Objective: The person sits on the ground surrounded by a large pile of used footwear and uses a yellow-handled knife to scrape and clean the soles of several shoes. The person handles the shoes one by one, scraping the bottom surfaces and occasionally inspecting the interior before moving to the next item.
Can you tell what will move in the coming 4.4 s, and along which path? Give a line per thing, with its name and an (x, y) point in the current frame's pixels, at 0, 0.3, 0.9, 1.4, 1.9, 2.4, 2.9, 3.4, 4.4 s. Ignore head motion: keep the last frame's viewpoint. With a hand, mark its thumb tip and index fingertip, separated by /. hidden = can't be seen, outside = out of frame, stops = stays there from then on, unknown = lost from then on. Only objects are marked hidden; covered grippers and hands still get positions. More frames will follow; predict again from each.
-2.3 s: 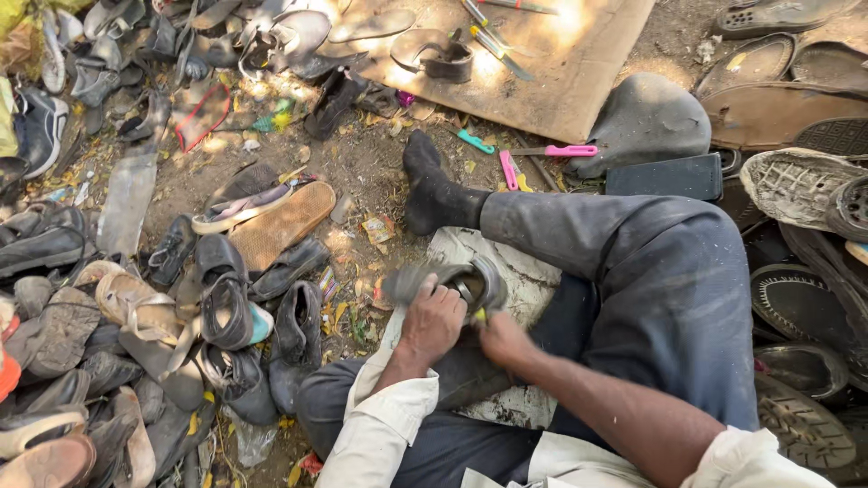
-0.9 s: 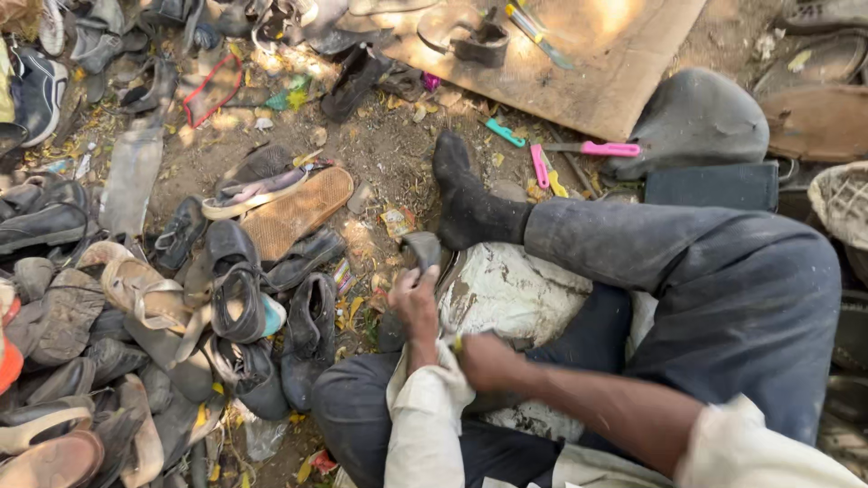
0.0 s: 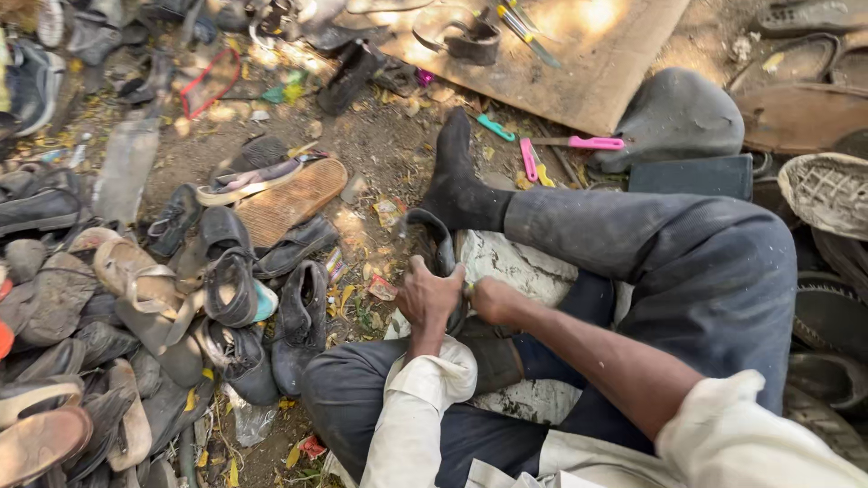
yellow-handled knife: (473, 315) (482, 311) (484, 337) (489, 337) (428, 238) hidden hidden hidden (451, 291)
dark shoe with metal eyelets: (437, 258) (440, 259) (437, 266) (433, 282) (420, 279) (415, 275) (414, 280) (415, 287) (422, 312)
brown shoe sole: hidden hidden (423, 260) (423, 284) stops
left hand: (463, 267)/(420, 260) (463, 260)/(423, 259) (444, 248)/(431, 259) (419, 269)/(423, 277) (416, 278)/(403, 285) (421, 282)/(408, 289) (420, 287)/(406, 295) (420, 294)/(408, 303) (429, 327)/(420, 331)
right hand: (474, 300)/(483, 307) (482, 316)/(489, 335) (478, 350)/(488, 372) (487, 342)/(487, 354) (441, 245)/(443, 245) (458, 271)/(458, 265) (456, 269)/(453, 262) (459, 278)/(448, 264) (486, 310)/(464, 294)

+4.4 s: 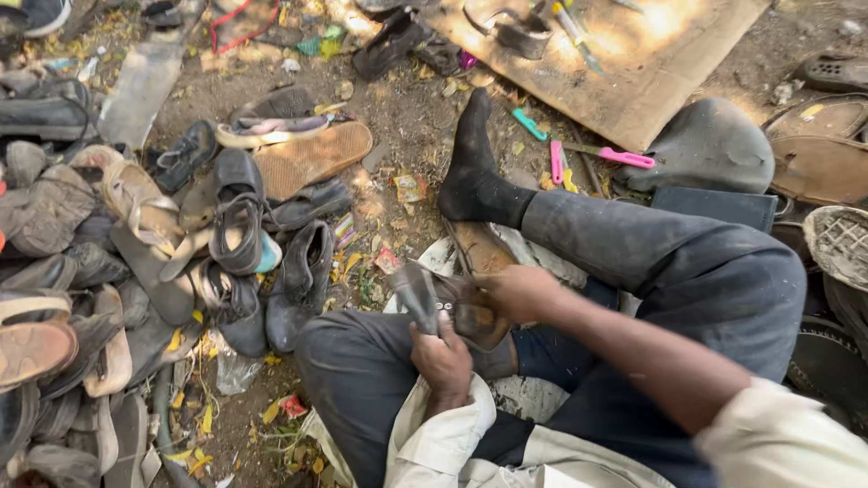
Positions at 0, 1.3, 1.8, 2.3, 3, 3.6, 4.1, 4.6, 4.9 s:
yellow-handled knife: (468, 282) (538, 282) (501, 286) (493, 264) (547, 271) (598, 277) (579, 271) (579, 286) (523, 307)
dark shoe with metal eyelets: (437, 298) (364, 260) (417, 229) hidden hidden hidden hidden hidden hidden
brown shoe sole: (481, 255) (481, 255) (481, 255) (503, 252) hidden hidden hidden hidden hidden
dusty black lace-up shoe: (300, 285) (300, 285) (300, 285) (300, 285) (300, 285) (322, 271) (424, 240) (440, 254) (428, 254)
left hand: (442, 314)/(431, 317) (389, 271)/(389, 269) (400, 254)/(388, 247) (334, 30)/(338, 44) (268, 268)/(266, 265) (353, 253)/(350, 253) (460, 271)/(431, 276) (417, 282)/(421, 283) (413, 284)/(410, 276)
right hand: (501, 307)/(480, 288) (560, 302)/(553, 296) (511, 296)/(501, 278) (484, 288)/(497, 289) (680, 229)/(664, 227) (573, 291)/(569, 297) (576, 291)/(564, 307) (585, 306)/(572, 326) (536, 321)/(537, 312)

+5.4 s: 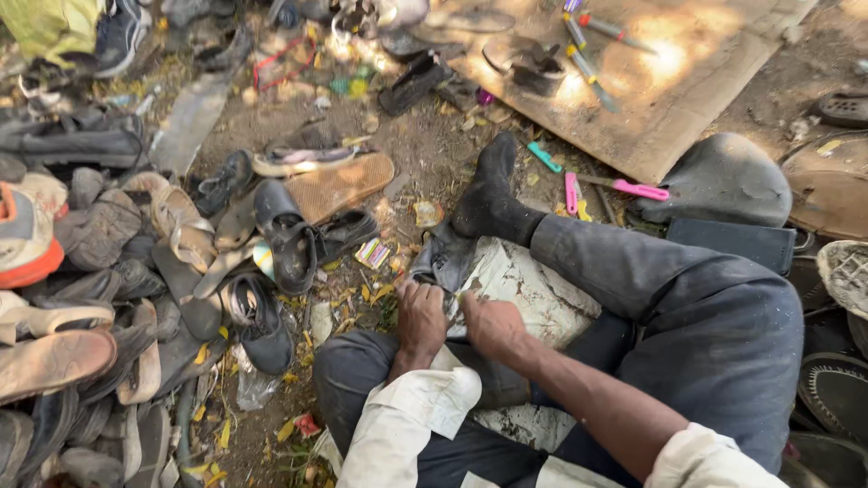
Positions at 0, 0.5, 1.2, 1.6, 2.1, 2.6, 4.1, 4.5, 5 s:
yellow-handled knife: (464, 297) (466, 303) (470, 312) (488, 330) (534, 340) (537, 328) (495, 252) (493, 251) (506, 74)
dusty black lace-up shoe: (442, 264) (444, 259) (451, 263) (463, 265) (505, 274) (522, 275) (498, 285) (490, 288) (493, 292)
left hand: (439, 298)/(440, 300) (445, 298)/(442, 303) (450, 299)/(440, 296) (471, 306)/(460, 298) (526, 298)/(523, 296) (525, 286)/(526, 285) (493, 353)/(490, 348) (499, 355)/(495, 350) (490, 319)/(494, 316)
right hand: (467, 305)/(474, 304) (466, 312)/(471, 308) (482, 326)/(490, 324) (495, 343)/(502, 344) (535, 353)/(541, 353) (534, 346)/(543, 344) (499, 286)/(518, 262) (524, 267)/(517, 255) (480, 101)/(495, 90)

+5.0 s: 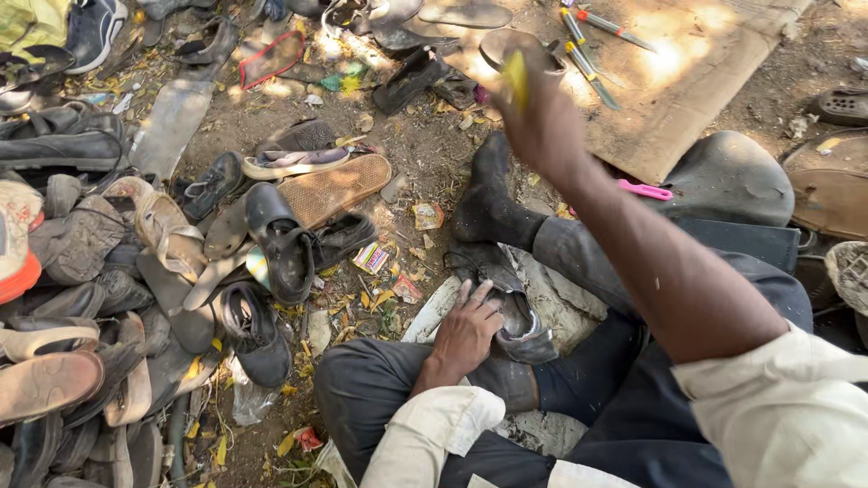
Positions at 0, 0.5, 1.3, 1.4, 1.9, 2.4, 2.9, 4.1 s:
yellow-handled knife: (515, 75) (587, 255) (477, 298) (476, 316) (470, 311) (486, 283) (471, 308) (478, 332)
dusty black lace-up shoe: (502, 298) (433, 291) (424, 278) (426, 276) (426, 280) (453, 245) (447, 258) (447, 254)
left hand: (494, 323)/(498, 320) (486, 277)/(482, 278) (460, 257)/(455, 257) (452, 257)/(446, 254) (428, 248)/(423, 241) (484, 273)/(464, 255) (470, 262)/(456, 254) (464, 290)/(451, 307)
right hand: (489, 102)/(503, 91) (590, 278)/(584, 264) (479, 308)/(481, 312) (482, 330)/(487, 333) (476, 322)/(481, 331) (488, 287)/(490, 292) (476, 310)/(481, 318) (483, 341)/(484, 346)

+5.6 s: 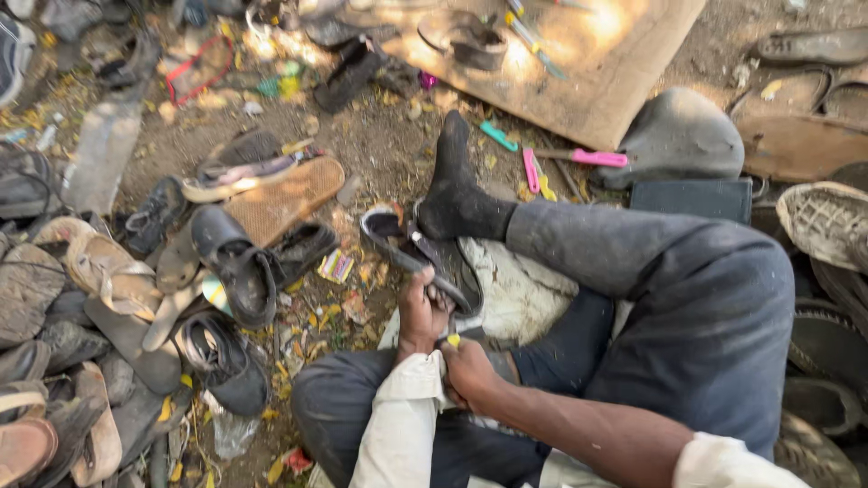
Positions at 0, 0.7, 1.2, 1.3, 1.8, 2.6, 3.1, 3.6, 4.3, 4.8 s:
yellow-handled knife: (453, 336) (463, 318) (401, 220) (407, 224) (435, 262) (486, 331) (473, 303) (494, 269) (475, 252) (530, 263)
dusty black lace-up shoe: (414, 255) (393, 259) (389, 257) (390, 259) (378, 278) (306, 347) (400, 290) hidden hidden hidden
black shoe sole: (454, 271) (444, 272) (444, 272) (444, 272) (444, 272) (444, 272) (444, 272) (444, 272) (449, 247) (484, 290)
left hand: (428, 271)/(426, 291) (413, 238)/(392, 223) (408, 239)/(398, 242) (411, 242)/(400, 244) (391, 249)/(382, 250) (285, 320)/(280, 329) (437, 273)/(408, 255) (292, 120)/(224, 92) (377, 271)/(369, 270) (302, 282)/(287, 277)
right hand: (446, 338)/(447, 362) (476, 321)/(467, 295) (422, 241)/(412, 219) (431, 253)/(418, 223) (450, 315)/(429, 290) (507, 337)/(482, 324) (480, 310)/(468, 294) (507, 291)/(488, 271) (473, 279)/(481, 276) (538, 298)/(533, 301)

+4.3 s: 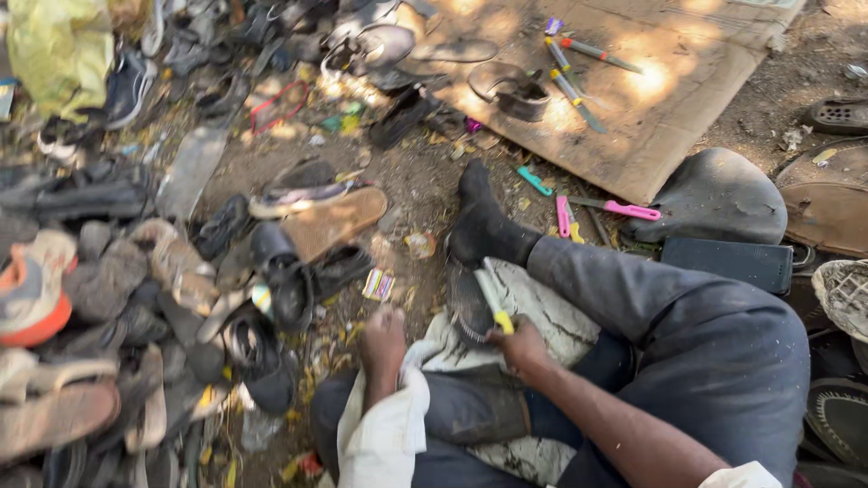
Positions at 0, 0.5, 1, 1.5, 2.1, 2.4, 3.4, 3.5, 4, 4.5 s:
yellow-handled knife: (496, 306) (544, 325) (754, 325) (544, 368) (445, 317) (459, 333) (443, 339) (451, 378) (480, 355) (511, 367)
black shoe sole: (471, 298) (494, 347) hidden hidden hidden hidden hidden hidden hidden hidden
black strap shoe: (282, 274) (277, 300) (298, 328) (409, 332) (420, 317) (420, 314) (417, 322) (416, 326) (449, 334) (482, 327)
left hand: (398, 315)/(392, 313) (329, 317)/(316, 311) (321, 345)/(321, 336) (423, 334)/(425, 330) (427, 334)/(427, 331) (429, 331)/(427, 332) (424, 322)/(420, 322) (422, 321)/(424, 316) (478, 351)/(464, 353) (500, 325)/(496, 336)
right hand: (491, 333)/(500, 330) (549, 361)/(545, 363) (646, 316)/(631, 312) (563, 384)/(546, 373) (457, 325)/(465, 334) (475, 349)/(476, 343) (444, 362)/(453, 369) (454, 387)/(459, 386) (474, 366)/(479, 378) (513, 392)/(523, 383)

